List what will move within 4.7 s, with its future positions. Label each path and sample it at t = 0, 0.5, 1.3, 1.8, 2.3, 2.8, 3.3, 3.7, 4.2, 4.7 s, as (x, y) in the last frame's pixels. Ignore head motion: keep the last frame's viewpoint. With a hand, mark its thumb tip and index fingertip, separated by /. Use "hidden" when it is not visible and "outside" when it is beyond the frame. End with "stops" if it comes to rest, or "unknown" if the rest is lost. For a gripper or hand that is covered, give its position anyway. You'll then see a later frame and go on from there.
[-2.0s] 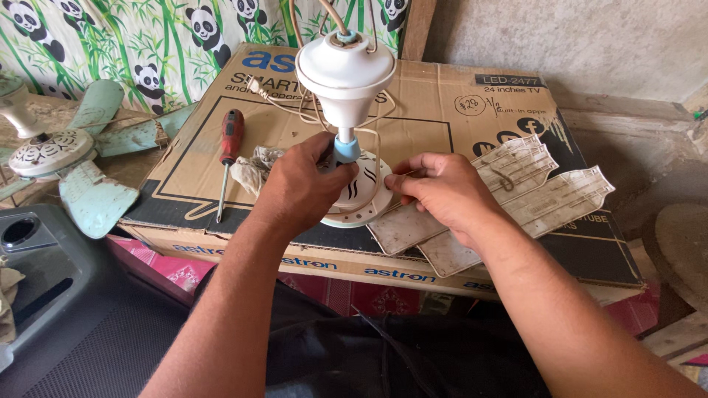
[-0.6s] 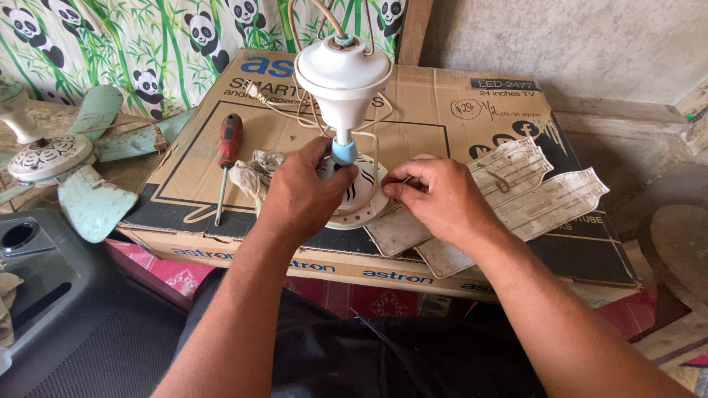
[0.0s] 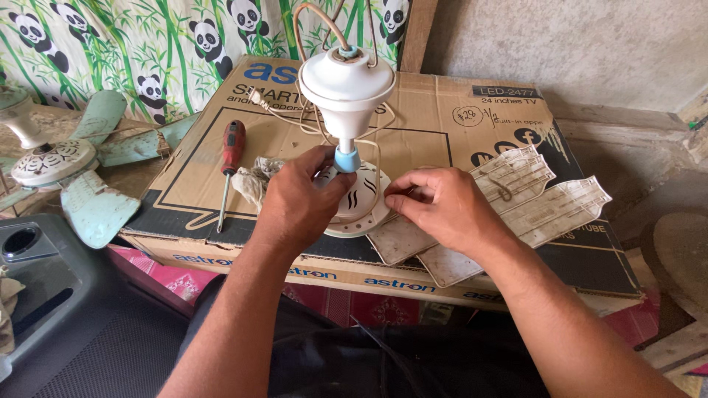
white ceiling fan motor assembly: (346, 154) (349, 157) (347, 156) (343, 153) (355, 151) (441, 104) (383, 100) (362, 108) (354, 141) (354, 140)
left hand: (351, 176)/(338, 155) (353, 179)/(340, 156) (352, 177)/(340, 157) (349, 177)/(334, 154) (363, 177)/(331, 157) (411, 137)/(382, 124) (340, 135)/(340, 130) (301, 146)/(316, 137) (308, 176)/(311, 168) (317, 183)/(311, 183)
right hand: (393, 202)/(389, 193) (385, 206)/(387, 206) (387, 202)/(388, 202) (390, 195)/(384, 195) (395, 185)/(387, 190) (469, 149)/(460, 153) (422, 143)/(418, 148) (398, 148)/(397, 152) (390, 169)/(392, 172) (402, 167)/(398, 169)

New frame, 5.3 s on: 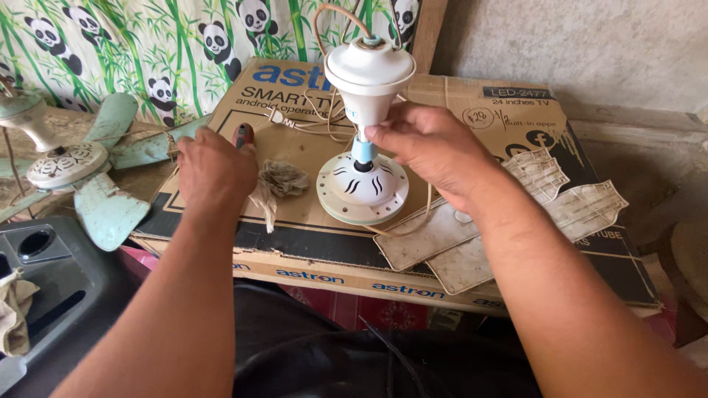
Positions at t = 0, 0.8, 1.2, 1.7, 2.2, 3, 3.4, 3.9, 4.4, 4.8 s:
white ceiling fan motor assembly: (364, 144) (360, 153) (368, 162) (369, 168) stops
red-handled screwdriver: (242, 142) (305, 96) (362, 132) (359, 137) (358, 139) (358, 138) (364, 144) (373, 136) (370, 138) (371, 142)
left hand: (251, 146)/(214, 143) (313, 109)/(298, 97) (365, 152)/(348, 137) (362, 152)/(347, 136) (363, 159)/(347, 142) (363, 161)/(349, 143) (354, 164)/(358, 139) (399, 120)/(355, 89) (407, 93)/(348, 79) (389, 90)/(366, 55)
right hand: (369, 135)/(366, 122) (356, 157)/(359, 145) (401, 150)/(394, 148) (385, 150)/(368, 142) (384, 148)/(368, 143) (382, 153)/(367, 143) (382, 177)/(363, 152) (374, 178)/(360, 132) (361, 181)/(366, 145) (366, 168)/(364, 147)

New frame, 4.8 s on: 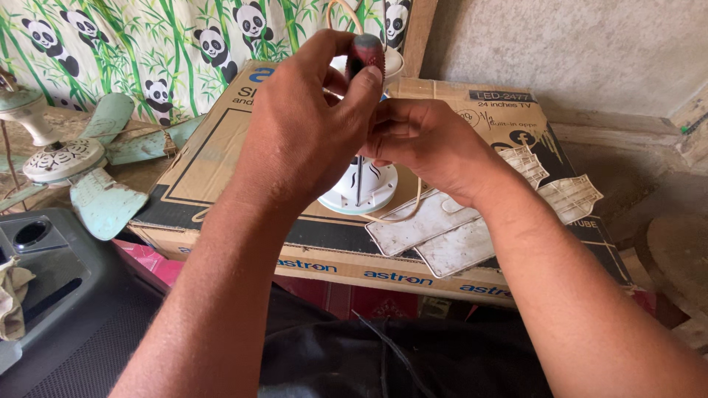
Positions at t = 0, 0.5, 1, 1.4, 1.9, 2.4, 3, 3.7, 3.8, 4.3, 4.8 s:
white ceiling fan motor assembly: (362, 151) (362, 153) (361, 151) (360, 152) (360, 153) (360, 152) (360, 154) (350, 145) (350, 145) (360, 150) (352, 140)
red-handled screwdriver: (363, 124) (368, 126) (363, 128) (365, 126) (365, 127) (365, 129) (363, 132) (358, 130) (359, 128) (378, 129) (362, 114)
left hand: (378, 73)/(358, 44) (372, 75)/(358, 48) (370, 70)/(362, 46) (379, 78)/(351, 55) (396, 68)/(362, 41) (398, 70)/(369, 43) (388, 69)/(370, 36) (372, 75)/(338, 35) (364, 79)/(345, 44) (401, 79)/(384, 39) (370, 55)/(360, 25)
right hand: (358, 148)/(356, 132) (360, 144)/(352, 131) (358, 151)/(355, 128) (352, 155)/(363, 132) (347, 162)/(358, 140) (346, 159)/(357, 133) (348, 163)/(357, 140) (367, 156)/(370, 132) (380, 148)/(376, 118) (375, 145)/(372, 128) (360, 157)/(364, 143)

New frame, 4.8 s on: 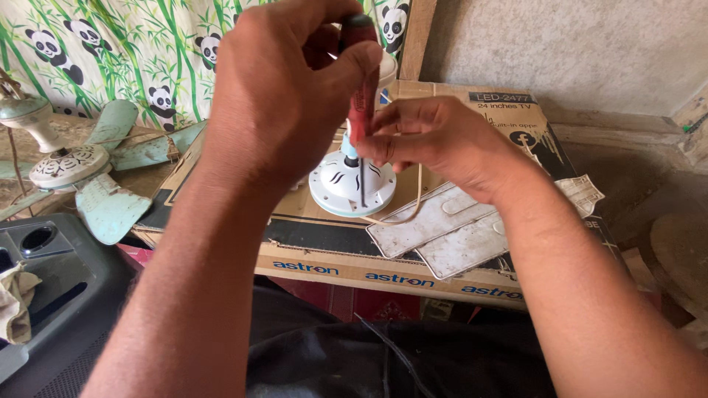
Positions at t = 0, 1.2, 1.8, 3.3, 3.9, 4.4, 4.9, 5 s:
red-handled screwdriver: (361, 115) (344, 125) (350, 134) (334, 130) stops
left hand: (367, 56)/(358, 27) (349, 72)/(340, 36) (348, 77)/(354, 38) (345, 56)/(314, 18) (343, 56)/(319, 21) (362, 76)/(321, 62) (348, 64)/(325, 47) (338, 62)/(327, 39)
right hand: (359, 158)/(364, 144) (356, 176)/(352, 159) (362, 179)/(360, 157) (325, 158)/(331, 148) (320, 159)/(328, 148) (325, 162)/(334, 138) (354, 146)/(365, 142) (408, 54)/(409, 57)

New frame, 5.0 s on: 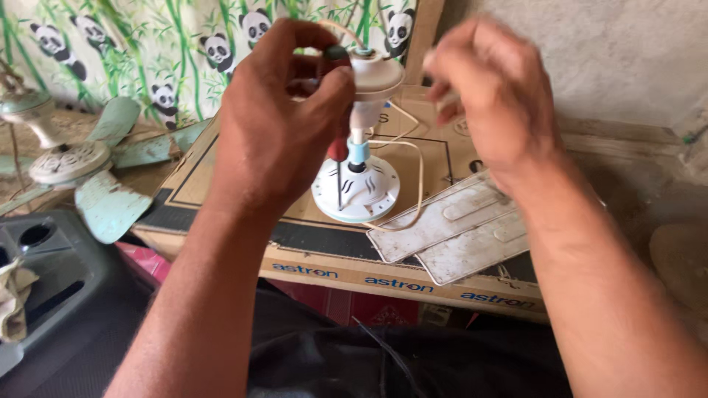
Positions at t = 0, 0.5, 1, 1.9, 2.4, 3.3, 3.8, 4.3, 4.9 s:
red-handled screwdriver: (338, 133) (332, 127) (353, 128) (362, 127) (368, 127) (360, 129) (362, 128) (362, 123) (365, 122)
left hand: (342, 68)/(332, 46) (328, 45)/(325, 29) (351, 49)/(332, 34) (364, 47)/(361, 36) (374, 56)/(356, 36) (371, 43)/(357, 37) (370, 37)/(357, 30) (372, 40)/(357, 29) (373, 46)/(348, 38)
right hand: (410, 61)/(411, 64) (351, 53)/(338, 24) (356, 47)/(333, 57) (367, 65)/(348, 47) (369, 65)/(349, 49) (369, 65)/(348, 49) (369, 58)/(342, 46) (371, 65)/(353, 37) (373, 68)/(353, 45)

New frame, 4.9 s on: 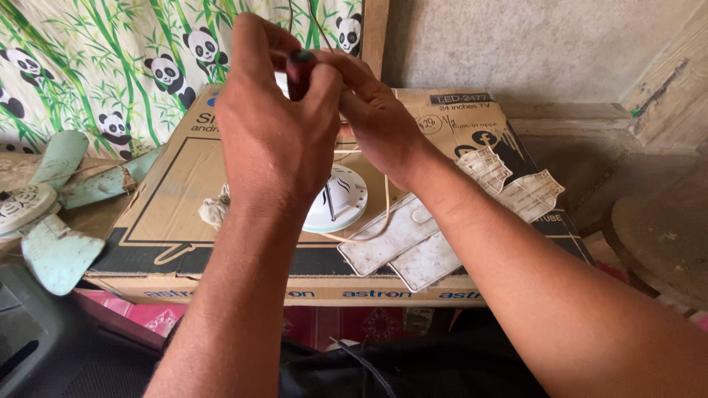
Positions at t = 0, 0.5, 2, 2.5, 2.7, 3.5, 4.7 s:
white ceiling fan motor assembly: (331, 157) (327, 152) (315, 160) (317, 158) (314, 155) (314, 152) (322, 149)
left hand: (316, 58)/(288, 50) (324, 64)/(299, 41) (333, 86)/(307, 46) (345, 82)/(311, 52) (331, 76)/(319, 43) (328, 90)/(291, 40) (342, 95)/(302, 44)
right hand: (324, 78)/(302, 54) (331, 68)/(303, 51) (335, 82)/(311, 58) (336, 77)/(310, 55) (332, 85)/(311, 57) (327, 89)/(313, 50) (347, 202)/(340, 214)

